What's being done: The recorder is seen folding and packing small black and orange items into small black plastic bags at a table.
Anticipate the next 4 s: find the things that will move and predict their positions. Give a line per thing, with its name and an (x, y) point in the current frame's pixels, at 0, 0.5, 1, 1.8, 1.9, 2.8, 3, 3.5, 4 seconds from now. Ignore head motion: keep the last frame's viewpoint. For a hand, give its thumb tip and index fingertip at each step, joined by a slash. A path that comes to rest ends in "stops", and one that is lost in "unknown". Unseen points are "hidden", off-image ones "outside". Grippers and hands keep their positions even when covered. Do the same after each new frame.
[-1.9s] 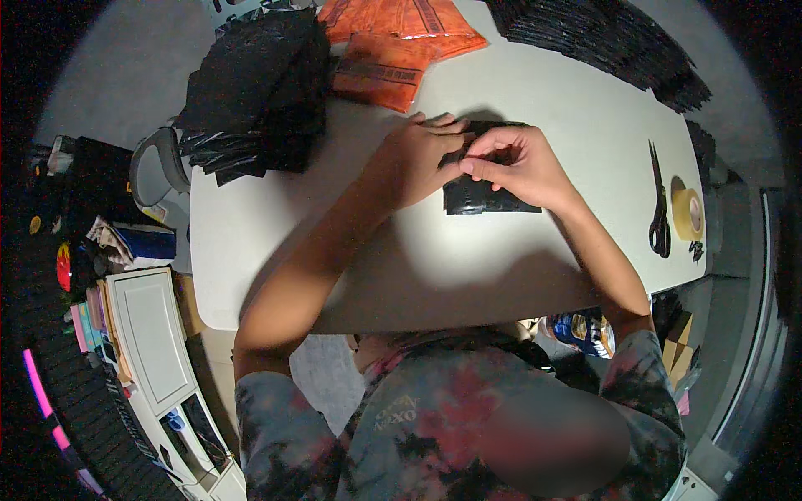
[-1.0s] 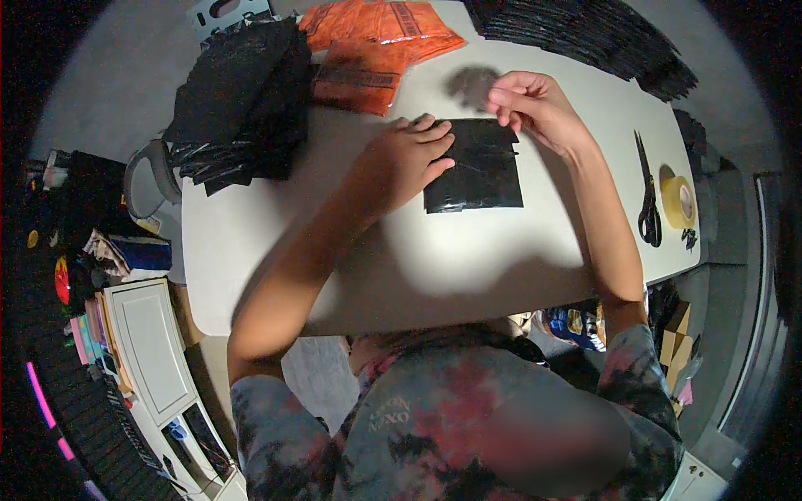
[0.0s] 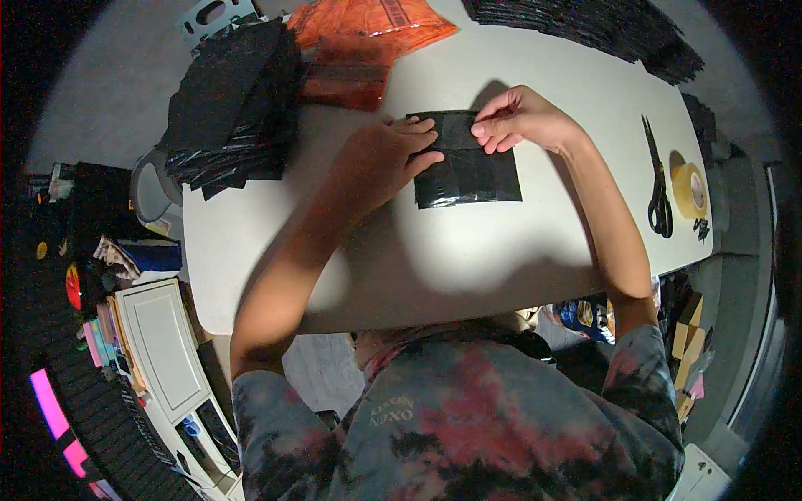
folded black plastic pouch: (465, 159) (466, 159) (465, 159) (466, 159) (466, 158) (463, 157) (462, 157) (462, 155) (502, 105)
left hand: (438, 163)/(431, 137) (437, 161)/(437, 123) (436, 164)/(449, 139) (428, 158)/(445, 149) (425, 158)/(445, 148) (419, 159)/(431, 149) (419, 157)/(430, 149) (410, 117)/(415, 106) (391, 89)/(394, 65)
right hand: (472, 131)/(476, 130) (473, 134)/(475, 134) (471, 135)/(476, 135) (471, 140)/(478, 137) (479, 139)/(482, 134) (456, 193)/(475, 114) (455, 198)/(473, 114) (447, 206)/(452, 136) (527, 65)/(509, 95)

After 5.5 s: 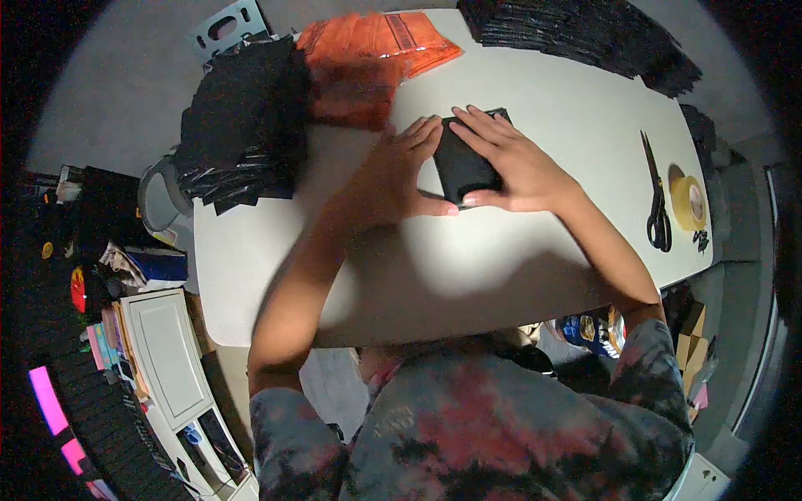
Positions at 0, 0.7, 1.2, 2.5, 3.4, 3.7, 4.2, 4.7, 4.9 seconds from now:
folded black plastic pouch: (469, 159) (474, 164) (463, 162) (461, 90) outside outside outside outside outside
left hand: (444, 209)/(433, 121) (472, 204)/(447, 131) (462, 216)/(439, 131) (470, 54)/(462, 44) outside outside (547, 5)/outside (542, 2)/outside (560, 33)/(566, 4)
right hand: (465, 193)/(462, 122) (466, 197)/(458, 126) (461, 194)/(457, 126) (542, 87)/(532, 83) (539, 91)/(530, 85) (541, 92)/(532, 87) (542, 93)/(532, 88) (535, 90)/(526, 84) (544, 95)/(535, 88)

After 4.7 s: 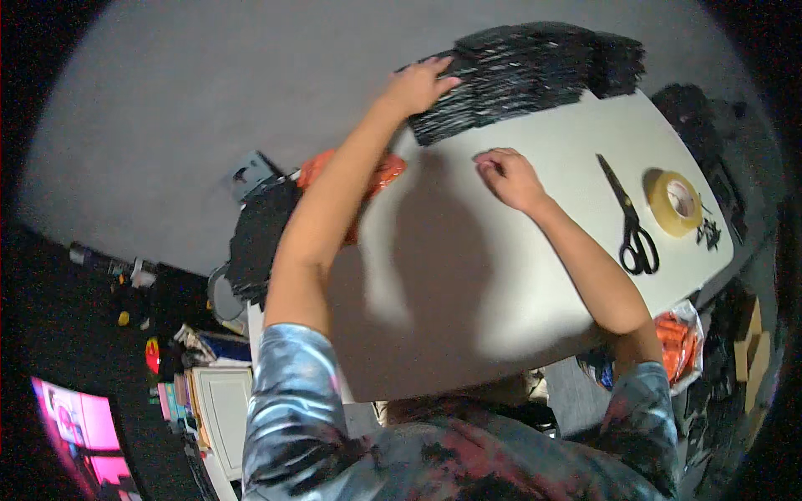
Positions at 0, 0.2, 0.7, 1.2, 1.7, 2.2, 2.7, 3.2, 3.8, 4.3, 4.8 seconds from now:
orange packet in clear wrap: (341, 215) (341, 215) (341, 215) (334, 228) (483, 257) (463, 240) (470, 240) (445, 238) (441, 235) (433, 233) (482, 201)
left hand: (460, 81)/(449, 58) (480, 106)/(475, 73) (448, 224)/(455, 211) (384, 219)/(374, 218) (428, 245)/(452, 226) (462, 272)/(464, 234) (472, 252)/(457, 206) (469, 241)/(442, 200) (465, 251)/(432, 191) unknown
right hand: (485, 167)/(480, 164) (496, 168)/(490, 163) (494, 170)/(489, 169) (497, 172)/(492, 171) (496, 172)/(493, 171) (498, 171)/(494, 171) (497, 172)/(492, 170) (446, 234)/(434, 187) (446, 241)/(445, 193) (446, 255)/(438, 199) (477, 215)/(468, 166)

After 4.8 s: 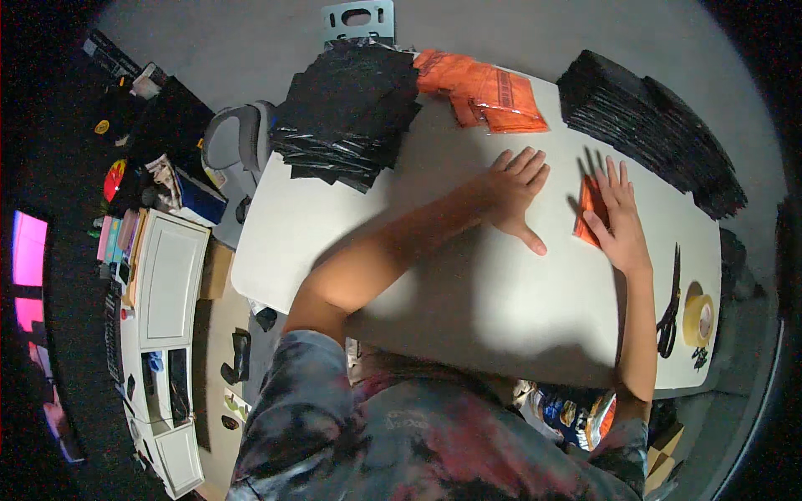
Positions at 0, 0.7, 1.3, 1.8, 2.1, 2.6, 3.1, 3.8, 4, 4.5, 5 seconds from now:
orange packet in clear wrap: (599, 212) (608, 218) (604, 215) (605, 215) (626, 208) (636, 214) stops
flat black plastic mailer bag: hidden hidden (362, 100) (375, 103) (530, 187) (534, 204) (529, 201) (531, 203) (531, 203) (529, 204) (525, 203)
left hand: (536, 254)/(543, 166) (535, 218)/(539, 150) (399, 104)/(382, 83) (444, 94)/(436, 87) (551, 223)/(545, 219) (524, 213)/(526, 158) (510, 236)/(518, 163) (501, 205)/(510, 168) (504, 201)/(513, 185) (494, 216)/(503, 185) (497, 222)/(505, 169)
right hand: (580, 217)/(597, 172) (578, 213)/(596, 176) (572, 212)/(589, 176) (572, 214)/(590, 176) (594, 203)/(617, 170) (547, 228)/(559, 178) (534, 238)/(549, 182) (526, 224)/(538, 174) (527, 225)/(540, 174) (525, 229)/(539, 175) (524, 232)/(539, 175)

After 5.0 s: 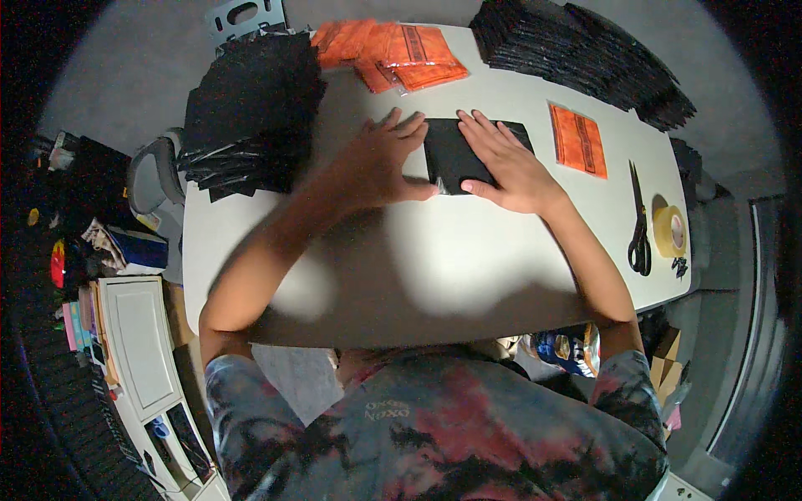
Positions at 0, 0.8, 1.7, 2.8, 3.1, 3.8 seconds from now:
orange packet in clear wrap: (578, 140) (578, 140) (576, 140) (572, 127) (567, 125) (551, 119)
flat black plastic mailer bag: (456, 157) (456, 156) (474, 157) stops
left hand: (432, 185)/(427, 128) (434, 190)/(425, 125) (518, 171)/(526, 139) (573, 136)/(566, 116) (560, 124)/(540, 98) (543, 102)/(537, 98)
right hand: (463, 188)/(465, 125) (466, 194)/(482, 117) (586, 154)/(584, 143) (588, 136)/(587, 132) (583, 127)/(585, 141) (574, 127)/(569, 127)

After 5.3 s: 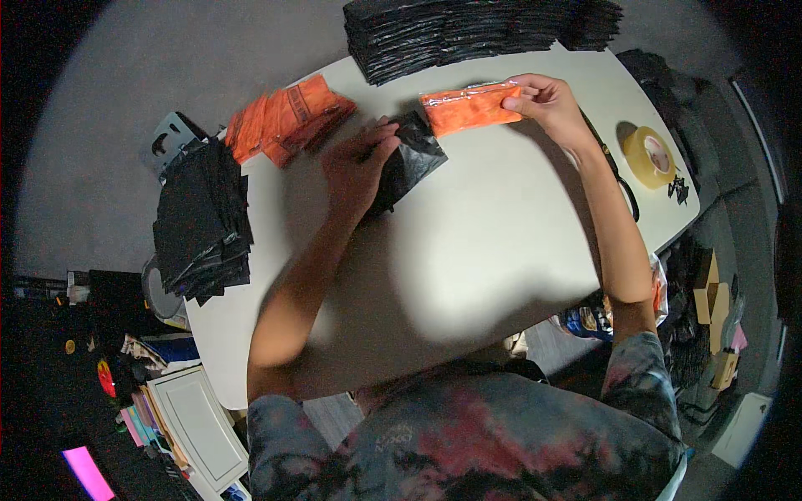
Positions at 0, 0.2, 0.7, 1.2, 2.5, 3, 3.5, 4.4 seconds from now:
orange packet in clear wrap: (474, 108) (464, 119) (465, 124) (453, 137) (443, 149) (436, 141) (454, 142) (402, 79)
flat black plastic mailer bag: (392, 165) (393, 163) (394, 163) (387, 176) (392, 195) (390, 192) (403, 182) (389, 146)
left hand: (397, 140)/(393, 129) (386, 132)/(384, 125) (390, 125)/(390, 117) (420, 145)/(414, 134) (419, 148)/(415, 134) (417, 172)/(396, 150) (430, 159)/(408, 136) (399, 105)/(375, 81)
right hand: (502, 101)/(496, 88) (495, 110)/(488, 96) (493, 116)/(487, 101) (475, 132)/(470, 114) (455, 179)/(439, 135) (457, 169)/(439, 129) (459, 146)/(447, 132) (423, 106)/(426, 87)

